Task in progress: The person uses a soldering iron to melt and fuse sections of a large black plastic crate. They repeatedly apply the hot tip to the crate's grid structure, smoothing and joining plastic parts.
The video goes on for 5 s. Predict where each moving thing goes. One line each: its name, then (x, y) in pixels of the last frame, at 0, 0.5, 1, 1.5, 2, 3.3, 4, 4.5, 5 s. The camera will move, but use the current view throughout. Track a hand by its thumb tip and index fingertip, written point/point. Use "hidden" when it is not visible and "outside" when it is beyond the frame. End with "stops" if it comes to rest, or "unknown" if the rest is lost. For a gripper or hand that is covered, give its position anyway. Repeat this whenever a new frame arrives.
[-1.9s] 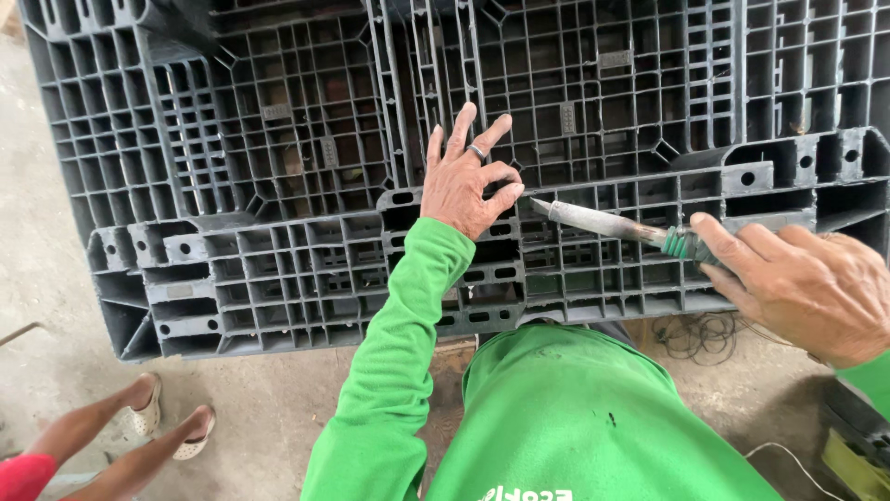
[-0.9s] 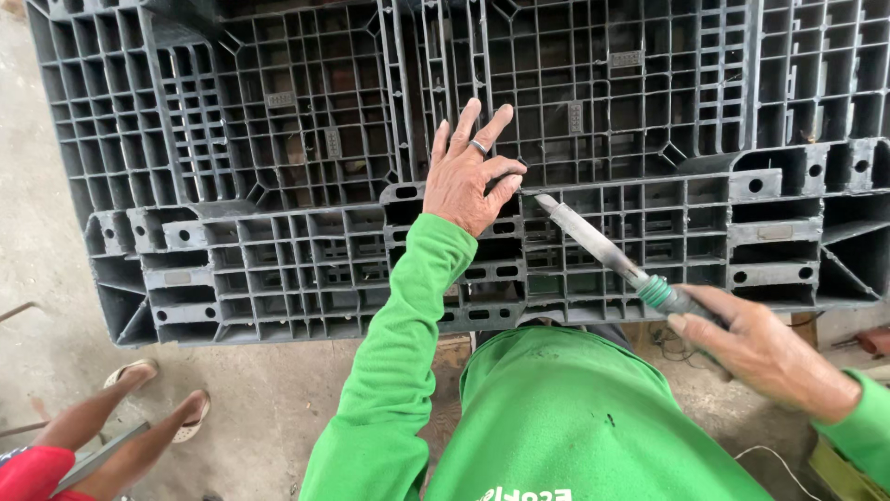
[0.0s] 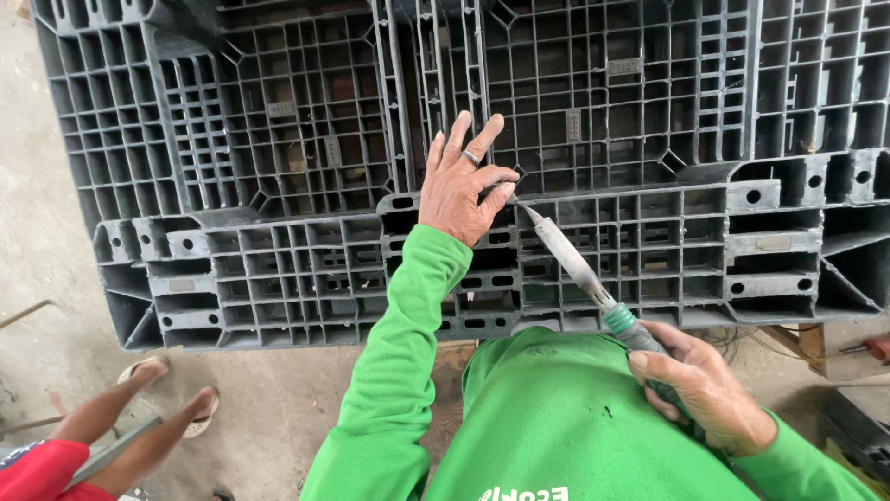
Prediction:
soldering iron with green handle: (612, 309) (624, 313) (647, 294) (654, 283) (637, 283) (567, 335) (556, 330) stops
left hand: (516, 190)/(514, 185) (515, 190)/(511, 184) (516, 188)/(513, 183) (510, 180)/(507, 162) (505, 174)/(502, 162) (488, 164)/(498, 147) (507, 112)/(512, 92) stops
right hand: (635, 358)/(624, 331) (651, 364)/(646, 331) (678, 327)/(666, 311) (686, 318)/(673, 293) (670, 315)/(654, 299) (572, 373)/(570, 350) (557, 365)/(568, 335) (551, 361)/(570, 329) (551, 356)/(572, 324)

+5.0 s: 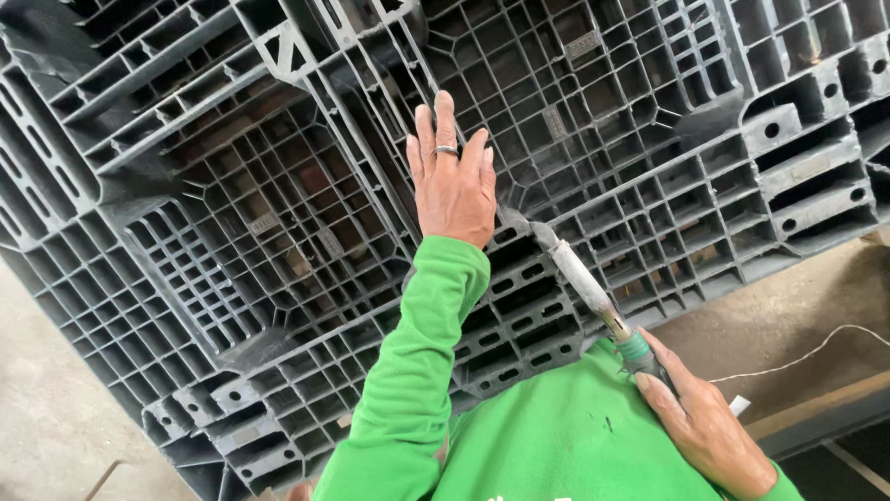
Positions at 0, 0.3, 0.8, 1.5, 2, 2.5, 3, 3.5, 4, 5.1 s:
right hand: (636, 372)/(640, 326) (640, 376)/(639, 329) (657, 375)/(644, 340) (657, 376)/(641, 343) (643, 382)/(640, 346) (652, 376)/(646, 341) (650, 373)/(648, 338) (654, 378)/(644, 341) (645, 376)/(643, 337) (649, 382)/(641, 342)

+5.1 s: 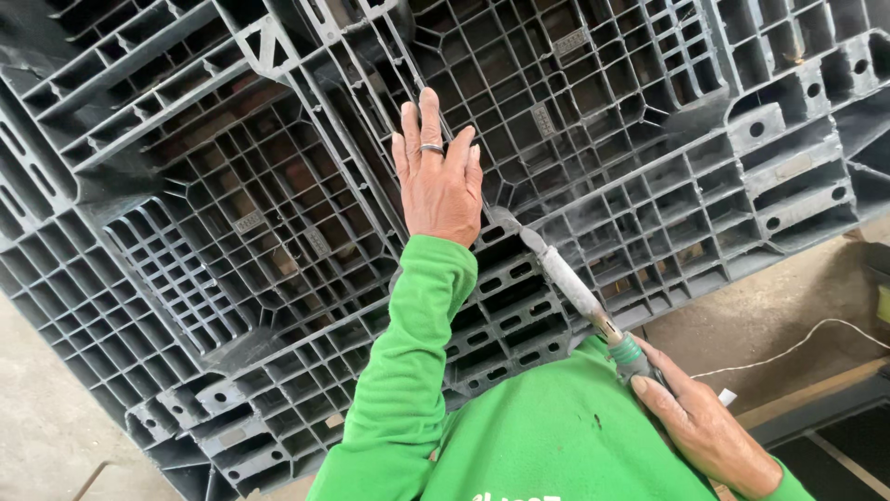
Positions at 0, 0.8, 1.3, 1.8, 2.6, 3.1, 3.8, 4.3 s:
soldering iron with green handle: (619, 344) (625, 323) (656, 293) (702, 253) (712, 280) (731, 279) (723, 293) (707, 283)
right hand: (635, 377)/(627, 337) (643, 367)/(640, 323) (762, 363)/(678, 293) (814, 296)/(717, 247) (815, 287)/(735, 269) (831, 294)/(747, 264) (819, 318)/(747, 280) (800, 314)/(726, 274)

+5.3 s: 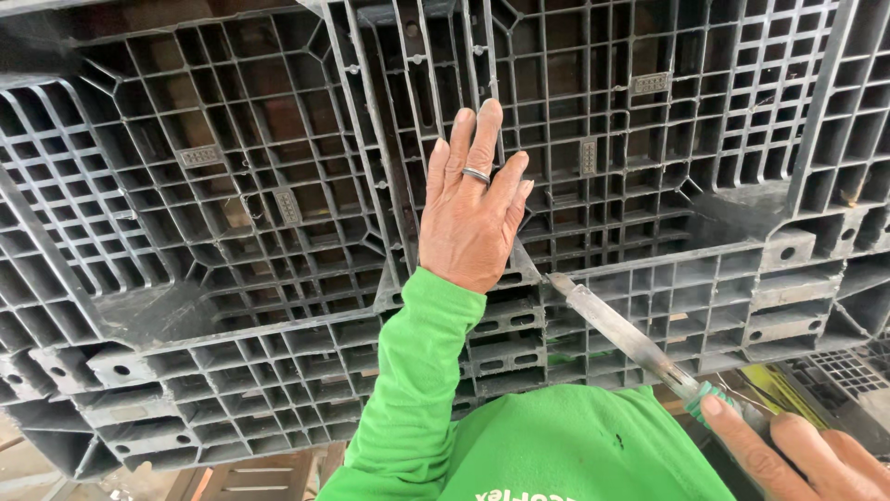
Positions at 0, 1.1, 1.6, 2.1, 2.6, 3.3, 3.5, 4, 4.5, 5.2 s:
soldering iron with green handle: (697, 397) (717, 396) (682, 402) (669, 394) (653, 390) (619, 402) (656, 405) (692, 344) (696, 373) (567, 407)
left hand: (525, 186)/(521, 160) (526, 188)/(521, 162) (527, 186)/(523, 160) (525, 181)/(523, 156) (531, 182)/(523, 155) (533, 194)/(525, 161) (528, 258)/(525, 214) (499, 296)/(494, 264) (492, 419)/(462, 405) (433, 455)/(431, 445)
right hand: (754, 461)/(722, 406) (778, 462)/(735, 405) (742, 467)/(704, 408) (710, 491)/(690, 410) (676, 474)/(677, 383) (623, 464)/(639, 402) (666, 466)/(679, 397) (736, 398)/(720, 342) (710, 434)/(687, 392) (572, 462)/(564, 423)

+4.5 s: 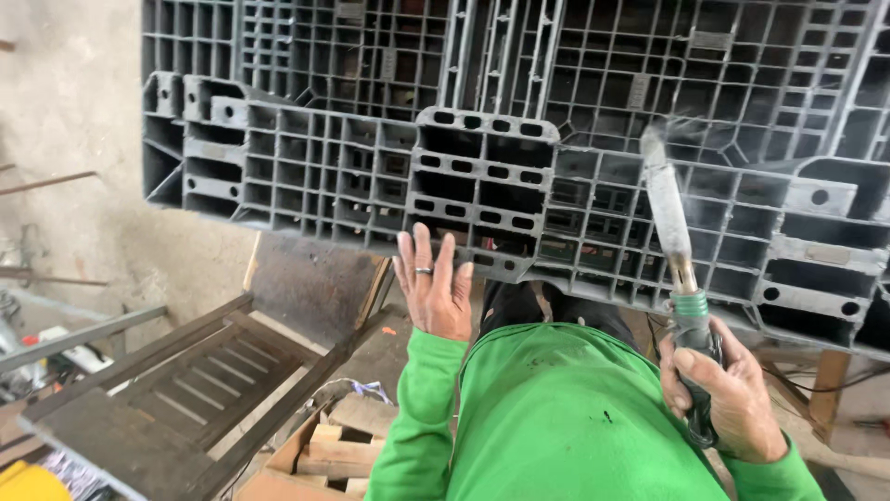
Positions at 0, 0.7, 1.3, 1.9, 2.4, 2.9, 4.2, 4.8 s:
soldering iron with green handle: (687, 295) (544, 271) (423, 243) (423, 243) (428, 242) (424, 246) (436, 256) (454, 248)
left hand: (471, 262)/(450, 234) (407, 283)/(410, 261) (313, 246)/(301, 229) (356, 233)/(340, 189) (352, 233)/(345, 192) (308, 130)/(288, 103) (307, 111)/(287, 109) (313, 108)/(294, 108)
right hand: (684, 356)/(674, 326) (529, 322)/(536, 299) (400, 279)/(420, 253) (404, 284)/(429, 251) (408, 279)/(436, 248) (404, 281)/(427, 249) (406, 279)/(436, 262) (413, 264)/(443, 251)

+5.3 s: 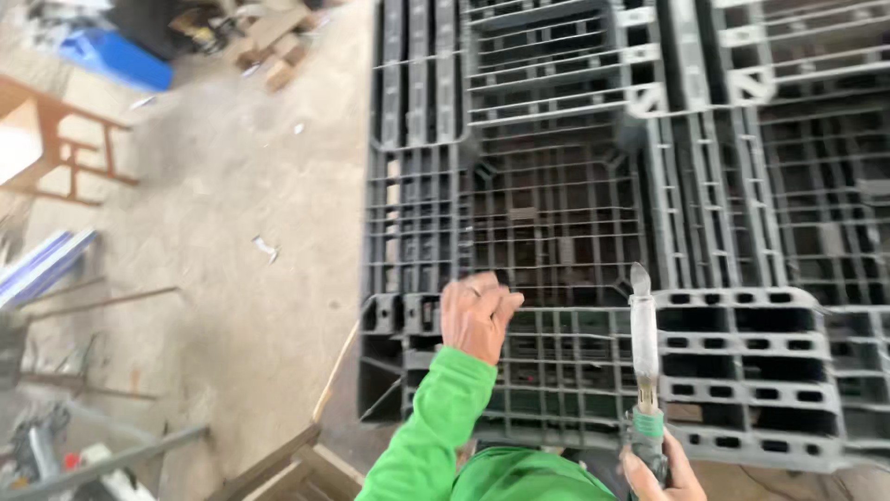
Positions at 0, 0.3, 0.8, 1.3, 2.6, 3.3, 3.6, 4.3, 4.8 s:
soldering iron with green handle: (647, 413) (606, 390) (613, 387) (608, 403) (594, 490) (564, 446) (566, 443) (577, 441) (567, 444)
left hand: (520, 296)/(507, 291) (398, 233)/(371, 237) (394, 245)/(376, 259) (386, 244)/(355, 238) (594, 333)/(593, 326) stops
right hand: (629, 459)/(646, 422) (588, 428)/(610, 395) (598, 417)/(622, 389) (596, 422)/(618, 396) outside (527, 488)/(541, 463) (534, 481)/(538, 459) (551, 487)/(542, 464) (536, 490)/(542, 456)

